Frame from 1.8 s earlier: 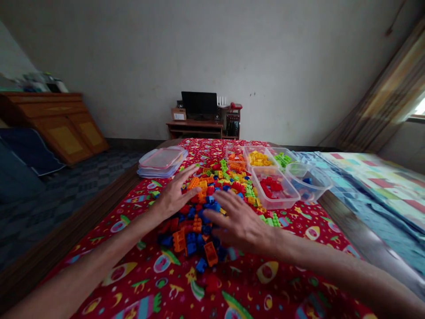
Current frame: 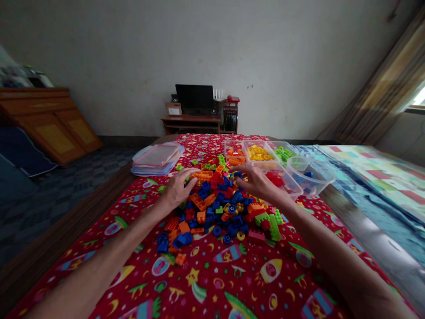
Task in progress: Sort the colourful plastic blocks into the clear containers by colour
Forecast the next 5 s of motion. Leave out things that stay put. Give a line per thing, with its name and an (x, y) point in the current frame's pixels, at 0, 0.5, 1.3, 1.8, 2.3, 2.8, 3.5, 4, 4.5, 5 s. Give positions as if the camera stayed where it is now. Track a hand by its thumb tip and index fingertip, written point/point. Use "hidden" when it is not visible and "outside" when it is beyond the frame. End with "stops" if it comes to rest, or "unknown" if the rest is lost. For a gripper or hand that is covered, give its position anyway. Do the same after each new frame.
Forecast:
handful of blue blocks: hidden hidden (227, 185) (227, 189) (236, 181) (299, 153) (311, 182) stops
handful of blue blocks: hidden hidden hidden hidden hidden hidden hidden (222, 187) (234, 179) (232, 175)
left hand: (199, 178)/(202, 173) (209, 187)/(209, 182) (216, 183)/(213, 174) (222, 187)/(216, 175) (223, 197)/(210, 164) (211, 186)/(213, 175) (207, 198)/(211, 192) (201, 197)/(207, 193) (199, 185)/(203, 184) (205, 202)/(209, 198)
right hand: (239, 179)/(229, 174) (234, 199)/(230, 191) (224, 189)/(218, 177) (218, 196)/(215, 192) (224, 180)/(227, 182) (297, 152)/(297, 153) (233, 187)/(229, 191) (222, 191)/(219, 189) (234, 187)/(235, 188) (227, 168)/(230, 176)

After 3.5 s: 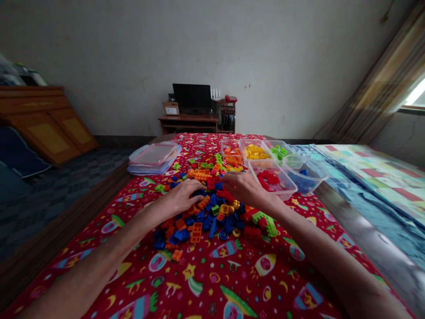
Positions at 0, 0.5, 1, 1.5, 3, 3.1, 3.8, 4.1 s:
handful of blue blocks: hidden (218, 186) (230, 177) (227, 173) (221, 177) (221, 177) (295, 145) hidden
left hand: (204, 196)/(207, 190) (198, 195)/(204, 192) (195, 183)/(199, 183) (201, 200)/(205, 196) (198, 171)/(202, 165) (199, 172)/(203, 165) (197, 171)/(200, 164) (192, 172)/(193, 170)
right hand: (229, 185)/(226, 189) (218, 190)/(215, 187) (230, 186)/(231, 187) (222, 166)/(226, 174) (215, 181)/(210, 176) (214, 181)/(209, 176) (285, 149)/(286, 146) unknown

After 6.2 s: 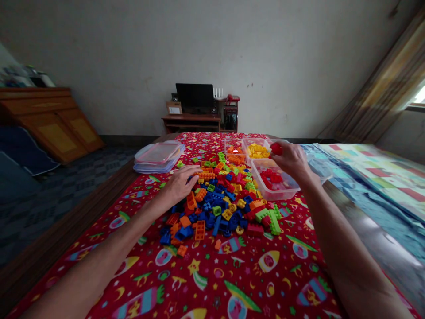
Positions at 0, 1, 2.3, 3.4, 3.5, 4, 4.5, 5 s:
left hand: (200, 176)/(204, 173) (202, 189)/(204, 178) (206, 190)/(209, 183) (202, 177)/(200, 176) (204, 176)/(202, 175) (221, 185)/(224, 173) (221, 188)/(225, 177) (221, 180)/(222, 175)

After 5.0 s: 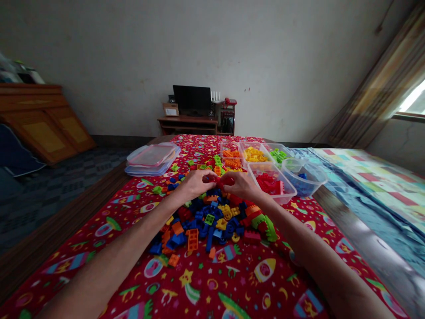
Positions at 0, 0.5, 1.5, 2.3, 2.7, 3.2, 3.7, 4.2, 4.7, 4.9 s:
handful of red blocks: (222, 180) (231, 181) (269, 182) stops
left hand: (216, 184)/(218, 179) (218, 179)/(218, 175) (208, 189)/(214, 183) (206, 188)/(207, 190) (207, 201)/(213, 189) (206, 187)/(213, 180) (222, 204)/(226, 202) (217, 200)/(216, 199) (223, 199)/(232, 202) (222, 202)/(233, 202)
right hand: (226, 187)/(220, 183) (228, 181)/(222, 178) (264, 161)/(259, 162) (231, 192)/(226, 191) (231, 184)/(229, 187) (235, 187)/(231, 188) (230, 192)/(228, 192) (227, 192)/(226, 192) (227, 182)/(223, 183) (233, 173)/(227, 179)

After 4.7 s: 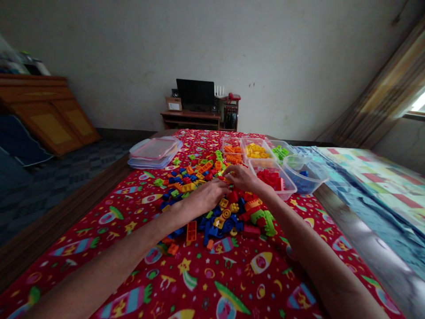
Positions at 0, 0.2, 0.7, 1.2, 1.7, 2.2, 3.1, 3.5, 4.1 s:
pile of mixed colourful blocks: (212, 209) (212, 209) (212, 209) (212, 209) (212, 209) (208, 199) stops
small yellow blocks: (226, 175) (226, 175) (226, 172) (226, 170) (254, 142) hidden hidden hidden hidden
left hand: (222, 194)/(231, 197) (221, 196)/(232, 197) (223, 190)/(226, 185) (215, 167)/(214, 165) (202, 165)/(208, 166) (184, 164)/(188, 162) (208, 166)/(215, 164) (207, 176)/(212, 173) (206, 180)/(207, 178)
right hand: (227, 176)/(222, 177) (233, 168)/(227, 174) (230, 159)/(235, 166) (222, 172)/(228, 177) (250, 141)/(253, 139) (187, 276)/(172, 264) (235, 178)/(228, 174) (233, 175)/(224, 171) (229, 171)/(219, 166)

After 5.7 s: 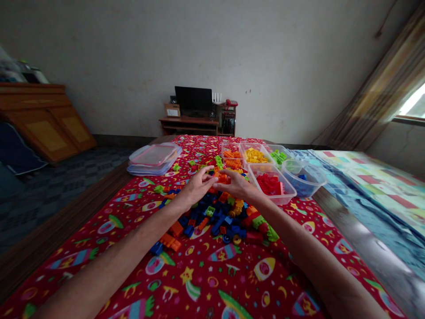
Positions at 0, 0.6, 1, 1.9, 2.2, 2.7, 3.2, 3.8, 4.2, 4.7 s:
handful of orange blocks: (222, 177) (239, 133) (232, 155) stops
handful of yellow blocks: hidden (192, 199) (192, 199) (198, 191) (221, 183) (222, 184) (224, 184) (238, 172) (238, 167) (237, 161)
left hand: (219, 178)/(215, 167) (202, 168)/(204, 165) (201, 172)/(204, 170) (200, 207)/(197, 184) (214, 190)/(221, 178) (222, 191)/(220, 184) (223, 189)/(224, 181) (214, 182)/(215, 181) (211, 186)/(214, 184) (214, 192)/(210, 189)
right hand: (213, 186)/(215, 174) (232, 139)/(236, 136) (229, 168)/(226, 168) (226, 195)/(218, 187) (230, 186)/(223, 178) (231, 185)/(225, 182) (223, 189)/(221, 183) (241, 172)/(233, 171) (223, 183)/(221, 182) (235, 164)/(232, 160)

